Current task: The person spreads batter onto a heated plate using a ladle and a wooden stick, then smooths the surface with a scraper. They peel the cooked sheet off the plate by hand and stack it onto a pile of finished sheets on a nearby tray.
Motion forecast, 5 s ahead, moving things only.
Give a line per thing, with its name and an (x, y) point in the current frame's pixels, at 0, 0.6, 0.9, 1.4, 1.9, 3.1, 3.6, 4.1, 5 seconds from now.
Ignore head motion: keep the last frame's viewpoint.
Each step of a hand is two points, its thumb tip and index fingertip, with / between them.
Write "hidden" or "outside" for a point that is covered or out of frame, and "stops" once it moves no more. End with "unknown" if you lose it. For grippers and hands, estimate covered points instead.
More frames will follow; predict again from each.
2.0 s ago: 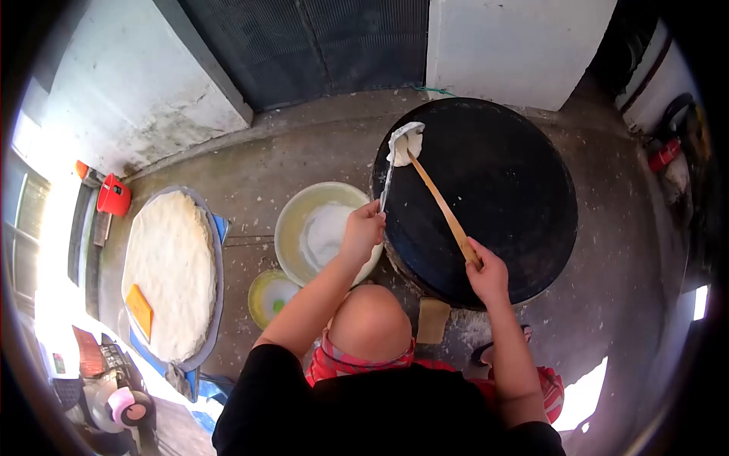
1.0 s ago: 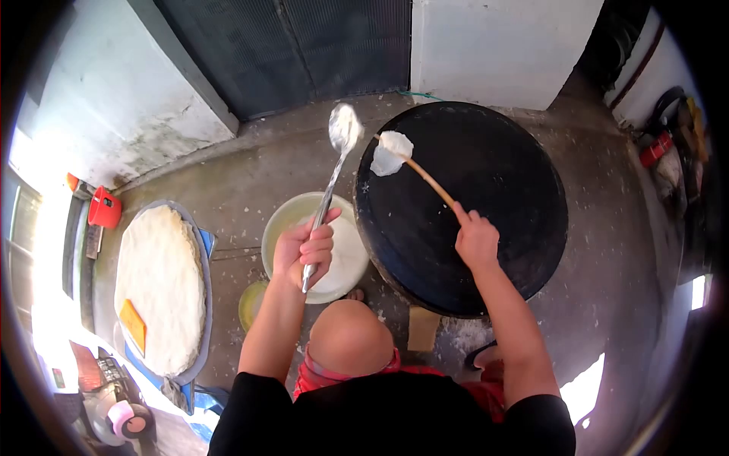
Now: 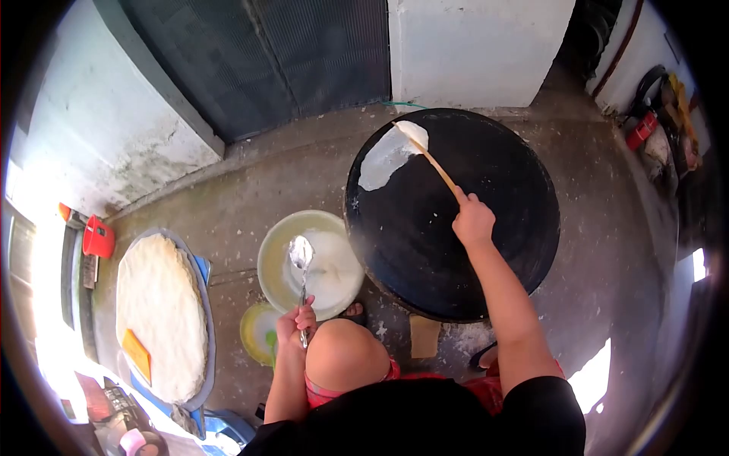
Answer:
metal ladle: (303, 287) (302, 288) (300, 287) (297, 286) (296, 287) (269, 278) (284, 270) (296, 270) (291, 272)
wooden spreading stick: (435, 165) (446, 161) (436, 182) (480, 168) (456, 168) (526, 191) (541, 194) (498, 194) (474, 204)
left hand: (297, 305)/(308, 298) (297, 305)/(309, 298) (296, 304)/(307, 297) (292, 304)/(303, 298) (292, 304)/(303, 298) (264, 297)/(278, 290) (277, 296)/(295, 287) (289, 293)/(303, 285) (286, 294)/(302, 287)
right hand: (460, 214)/(458, 192) (465, 207)/(465, 183) (460, 232)/(461, 206) (487, 213)/(494, 190) (462, 217)/(471, 193) (534, 248)/(535, 235) (543, 223)/(540, 211) (517, 227)/(514, 217) (492, 240)/(489, 230)

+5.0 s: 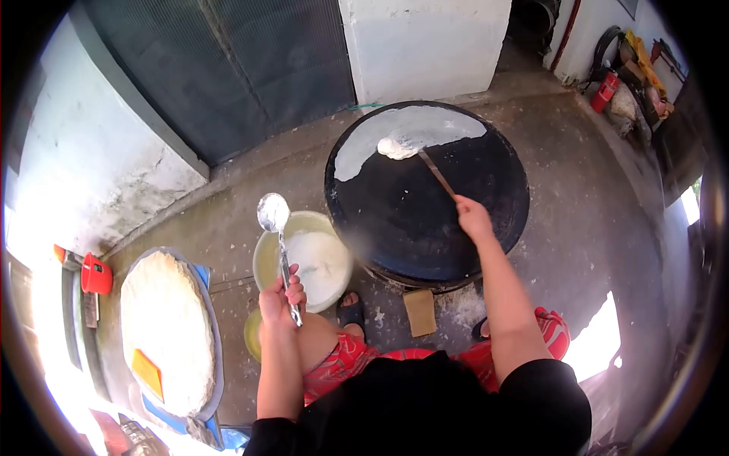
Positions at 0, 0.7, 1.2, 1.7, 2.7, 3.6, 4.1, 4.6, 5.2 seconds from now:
metal ladle: (282, 253) (281, 255) (276, 260) (263, 271) (261, 275) (270, 277) (275, 276) (282, 270) (291, 262)
wooden spreading stick: (439, 176) (405, 202) (395, 230) (352, 219) (342, 251) (402, 276) (435, 281) (427, 283) (492, 252)
left hand: (280, 275)/(294, 266) (280, 276)/(293, 267) (275, 279)/(288, 272) (261, 288)/(275, 281) (261, 291)/(273, 284) (267, 289)/(281, 286) (271, 287)/(286, 282) (277, 282)/(292, 278) (287, 275)/(298, 271)
right hand: (461, 204)/(457, 197) (435, 221)/(431, 211) (427, 258)/(424, 250) (373, 278)/(378, 254) (340, 291)/(351, 260) (394, 317)/(409, 286) (429, 327)/(440, 298) (443, 320)/(447, 297) (505, 297)/(506, 275)

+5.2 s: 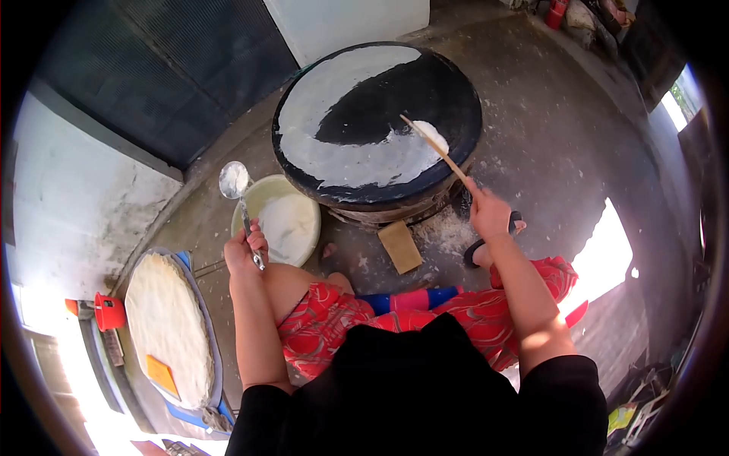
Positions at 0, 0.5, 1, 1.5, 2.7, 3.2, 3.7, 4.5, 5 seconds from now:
metal ladle: (245, 213) (249, 205) (249, 200) (248, 199) (251, 195) (243, 206) (242, 208) stops
wooden spreading stick: (445, 158) (460, 126) (460, 98) (444, 89) (451, 86) (444, 92) (400, 93) (365, 123) (383, 130)
left hand: (244, 227)/(253, 220) (247, 219)/(257, 210) (246, 214)/(257, 204) (243, 212)/(256, 203) (247, 212)/(258, 202) (241, 223)/(252, 213) stops
right hand: (475, 204)/(468, 180) (498, 167)/(487, 147) (495, 134)/(483, 116) (486, 107)/(475, 92) (465, 96)/(460, 89) (461, 105)/(457, 100) (416, 108)/(413, 103) (395, 132)/(390, 127) (408, 132)/(397, 128)

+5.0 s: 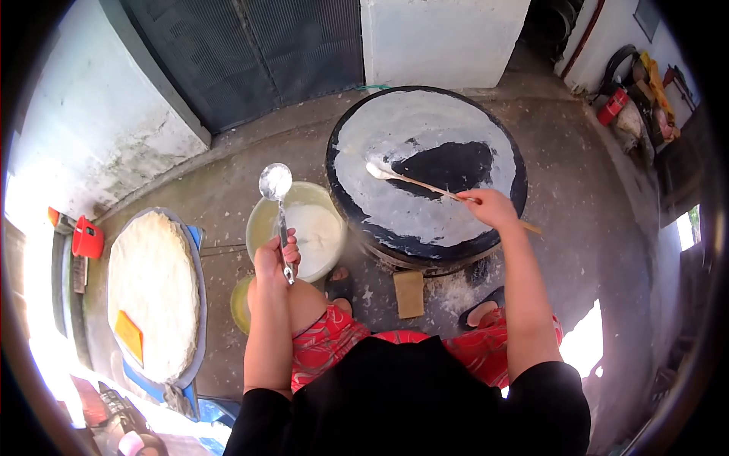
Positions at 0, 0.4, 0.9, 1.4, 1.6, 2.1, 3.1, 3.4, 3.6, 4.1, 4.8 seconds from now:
wooden spreading stick: (447, 194) (413, 200) (448, 178) (451, 190) (471, 178) (488, 190) (516, 204) (483, 196) (468, 195) (435, 214) (460, 208)
right hand: (469, 205)/(459, 196) (435, 235)/(428, 216) (460, 214)/(460, 195) (460, 230)/(462, 211) (480, 220)/(481, 202) (492, 224)/(494, 210) (519, 226)/(517, 218) (501, 226)/(498, 216) (481, 225)/(478, 214) (455, 233)/(449, 224) (466, 255)/(471, 235)

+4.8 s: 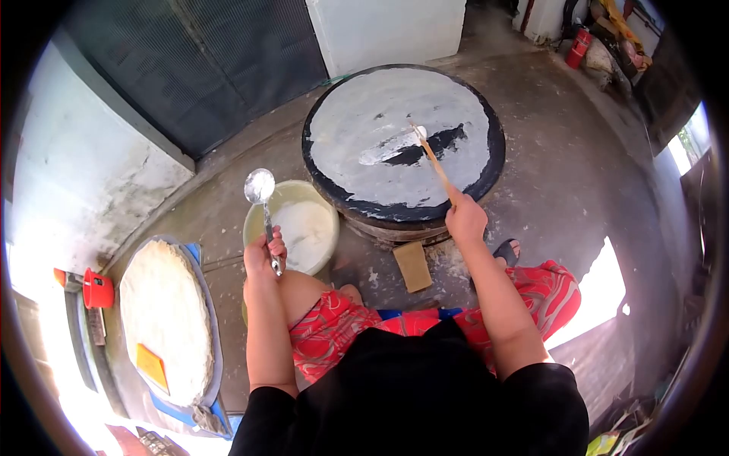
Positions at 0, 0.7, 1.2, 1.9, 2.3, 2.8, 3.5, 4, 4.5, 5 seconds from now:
metal ladle: (268, 220) (268, 221) (268, 221) (267, 220) (266, 223) (265, 223) (267, 222) (268, 222) (258, 229) (243, 231)
wooden spreading stick: (436, 165) (472, 166) (476, 172) (445, 187) (446, 184) (447, 198) (455, 201) (437, 216) (351, 244) (417, 205)
left hand: (266, 232)/(277, 227) (266, 233)/(277, 227) (265, 232)/(276, 227) (264, 234)/(275, 229) (262, 235)/(274, 230) (263, 234)/(275, 229) (264, 234)/(275, 228) (264, 235)/(277, 230) (254, 242)/(264, 237) (235, 243)/(247, 238)
right hand: (454, 210)/(454, 189) (484, 206)/(481, 186) (491, 195)/(488, 188) (461, 207)/(456, 197) (470, 225)/(468, 205) (473, 239)/(471, 216) (479, 233)/(476, 222) (455, 240)/(452, 242) (362, 255)/(363, 247) (433, 244)/(436, 209)

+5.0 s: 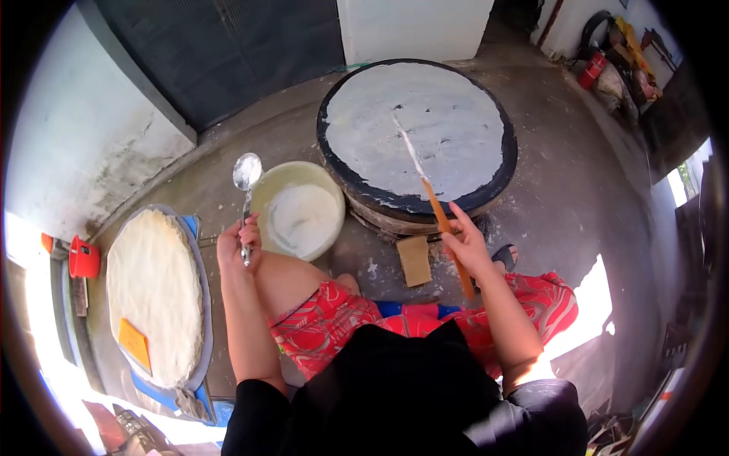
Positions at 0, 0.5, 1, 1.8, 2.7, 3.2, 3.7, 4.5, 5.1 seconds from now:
metal ladle: (247, 207) (275, 234) (287, 255) stops
wooden spreading stick: (433, 198) (483, 201) (499, 189) (505, 183) (285, 211) (260, 277) (261, 278) (250, 267) (257, 265)
small green brush: hidden (277, 335) hidden hidden (253, 318) (250, 312) (237, 316) (243, 313) (248, 308)
left hand: (239, 219)/(252, 214) (268, 247)/(281, 244) (276, 266)/(289, 259) (274, 283)/(286, 278) (277, 310)/(271, 310) (270, 329)/(274, 330) (257, 322)/(264, 325) (263, 324)/(268, 327) (267, 324)/(275, 328)
right hand: (445, 239)/(452, 205) (483, 235)/(491, 217) (504, 208)/(504, 197) (507, 202)/(507, 193) (332, 214)/(320, 198) (275, 269)/(275, 268) (280, 267)/(277, 270) (265, 257)/(263, 258) (267, 249)/(270, 251)

